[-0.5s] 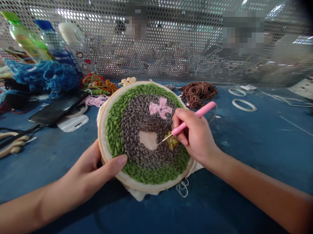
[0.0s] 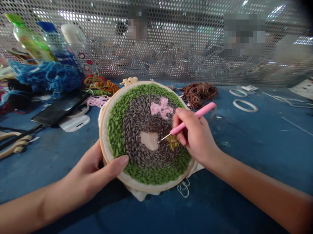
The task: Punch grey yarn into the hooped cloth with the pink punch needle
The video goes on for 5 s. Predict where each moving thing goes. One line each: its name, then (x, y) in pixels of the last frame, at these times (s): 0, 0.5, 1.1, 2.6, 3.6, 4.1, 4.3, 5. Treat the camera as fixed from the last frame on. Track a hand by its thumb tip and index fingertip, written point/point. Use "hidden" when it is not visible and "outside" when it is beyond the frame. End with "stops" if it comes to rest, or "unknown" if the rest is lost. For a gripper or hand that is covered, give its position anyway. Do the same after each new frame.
pink punch needle: (189, 121) (177, 128) (182, 121) (172, 132) (177, 113) (172, 119) (180, 115) (182, 115)
left hand: (130, 163)/(131, 137) (131, 165)/(133, 146) (130, 162)/(133, 145) (133, 168)/(133, 140) (134, 158)/(130, 143) (134, 159)/(129, 147) (133, 157)/(127, 149) (133, 153)/(131, 144)
right hand: (176, 110)/(177, 130) (158, 125)/(164, 140) (165, 115)/(169, 133) (155, 122)/(160, 133) (166, 106)/(166, 122) (155, 117)/(157, 130) (169, 107)/(168, 121) (170, 107)/(168, 121)

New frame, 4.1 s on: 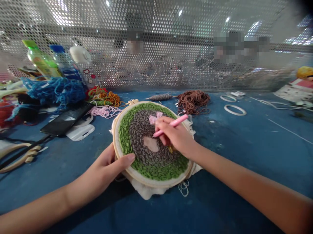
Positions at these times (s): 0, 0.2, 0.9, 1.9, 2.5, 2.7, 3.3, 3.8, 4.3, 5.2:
pink punch needle: (170, 125) (177, 122) (179, 121) (166, 119) (165, 118) (157, 132) (164, 123) (168, 121) stops
left hand: (140, 162)/(134, 152) (139, 160)/(132, 153) (138, 157)/(136, 149) (136, 149)/(132, 151) (137, 156)/(133, 151) (137, 154)/(134, 150) (137, 151)/(139, 144) (138, 153)/(141, 145) (138, 151)/(140, 144) (137, 150)/(142, 146)
right hand: (156, 124)/(158, 135) (168, 114)/(167, 127) (168, 115)/(167, 127) (157, 121)/(156, 126) (155, 120)/(154, 125) (144, 132)/(144, 137) (151, 125)/(151, 133) (156, 123)/(156, 130) (155, 125)/(156, 132) (156, 122)/(157, 129)

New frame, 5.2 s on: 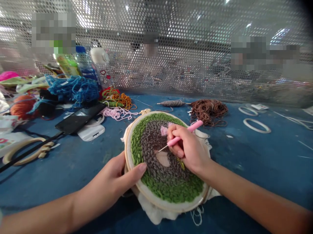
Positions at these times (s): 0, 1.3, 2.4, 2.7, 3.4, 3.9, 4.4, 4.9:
pink punch needle: (183, 135) (181, 151) (174, 156) (190, 133) (189, 143) (185, 151) (183, 146) (183, 145)
left hand: (150, 163)/(153, 157) (153, 174)/(153, 163) (150, 173)/(154, 161) (152, 174)/(155, 159) (152, 177)/(157, 165) (153, 184)/(155, 170) (152, 183)/(156, 167) (151, 180)/(153, 165)
right hand: (170, 132)/(171, 141) (164, 144)/(166, 153) (159, 148)/(160, 154) (178, 131)/(179, 138) (171, 143)/(172, 150) (170, 145)/(172, 154) stops

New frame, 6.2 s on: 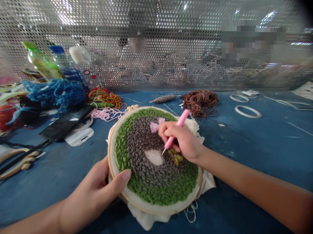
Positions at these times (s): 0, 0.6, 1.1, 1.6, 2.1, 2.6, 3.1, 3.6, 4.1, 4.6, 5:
wooden embroidery hoop with stitched cloth: (155, 160) (157, 160) (160, 159) (181, 182) (181, 182) (181, 182) (181, 175) (170, 170) (166, 173) (162, 172) (162, 170)
pink punch needle: (176, 131) (179, 130) (180, 125) (199, 137) (214, 139) (208, 144) (208, 145) (208, 166) (218, 149) (220, 154) (225, 153)
left hand: (138, 179)/(138, 163) (138, 178)/(141, 161) (137, 166)/(136, 176) (150, 180)/(151, 187) (239, 112)/(244, 128) (225, 116)/(217, 126) (150, 162)/(136, 187) (145, 170)/(142, 149) (140, 174)/(140, 160) (136, 184)/(134, 152) (137, 185)/(132, 148)
right hand: (164, 135)/(168, 143) (166, 134)/(169, 143) (170, 122)/(173, 129) (186, 142)/(189, 150) (199, 148)/(200, 153) (193, 147)/(196, 154) (192, 147)/(196, 157) (183, 157)/(183, 167) (192, 149)/(195, 162) (191, 156)/(195, 168) (198, 153)/(201, 167)

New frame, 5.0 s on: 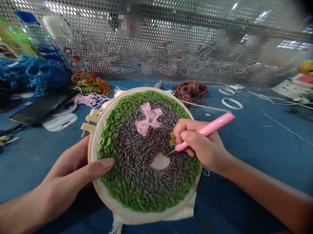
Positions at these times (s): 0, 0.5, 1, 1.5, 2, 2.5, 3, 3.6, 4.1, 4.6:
wooden embroidery hoop with stitched cloth: (146, 153) (142, 149) (141, 148) (136, 148) (139, 149) (141, 149) (148, 154) stops
pink punch needle: (203, 133) (201, 140) (198, 126) (204, 137) (194, 153) (190, 152) (179, 146) stops
black smartphone: (44, 107) (44, 107) (44, 107) (44, 107) (44, 107) (44, 107) (45, 104) (49, 90) (43, 106) (45, 107)
left hand: (116, 164)/(116, 133) (111, 149)/(115, 133) (113, 151)/(115, 129) (104, 163)/(105, 129) (110, 152)/(111, 131) (111, 147)/(116, 132) (65, 99)/(39, 98) (79, 102)/(39, 79) (48, 98)/(46, 88) (48, 93)/(52, 94)
right hand: (179, 135)/(181, 147) (177, 139)/(180, 150) (179, 128)/(181, 138) (175, 141)/(179, 154) (168, 151)/(171, 161) (167, 150)/(169, 160) (159, 147)/(162, 157) stops

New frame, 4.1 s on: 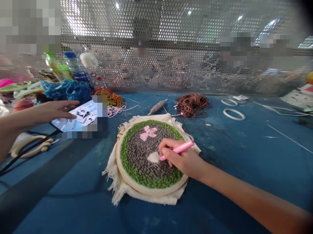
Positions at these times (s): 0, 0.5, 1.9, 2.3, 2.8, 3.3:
wooden embroidery hoop with stitched cloth: (154, 156) (154, 156) (154, 156) (154, 156) (154, 156) (153, 141)
pink punch needle: (177, 150) (177, 150) (175, 147) (166, 132) (165, 135) (169, 134)
right hand: (161, 151)/(165, 159) (161, 151)/(164, 158) (159, 148)/(161, 157) (153, 132)/(153, 137) (152, 134)/(152, 139) (156, 133)/(156, 139)

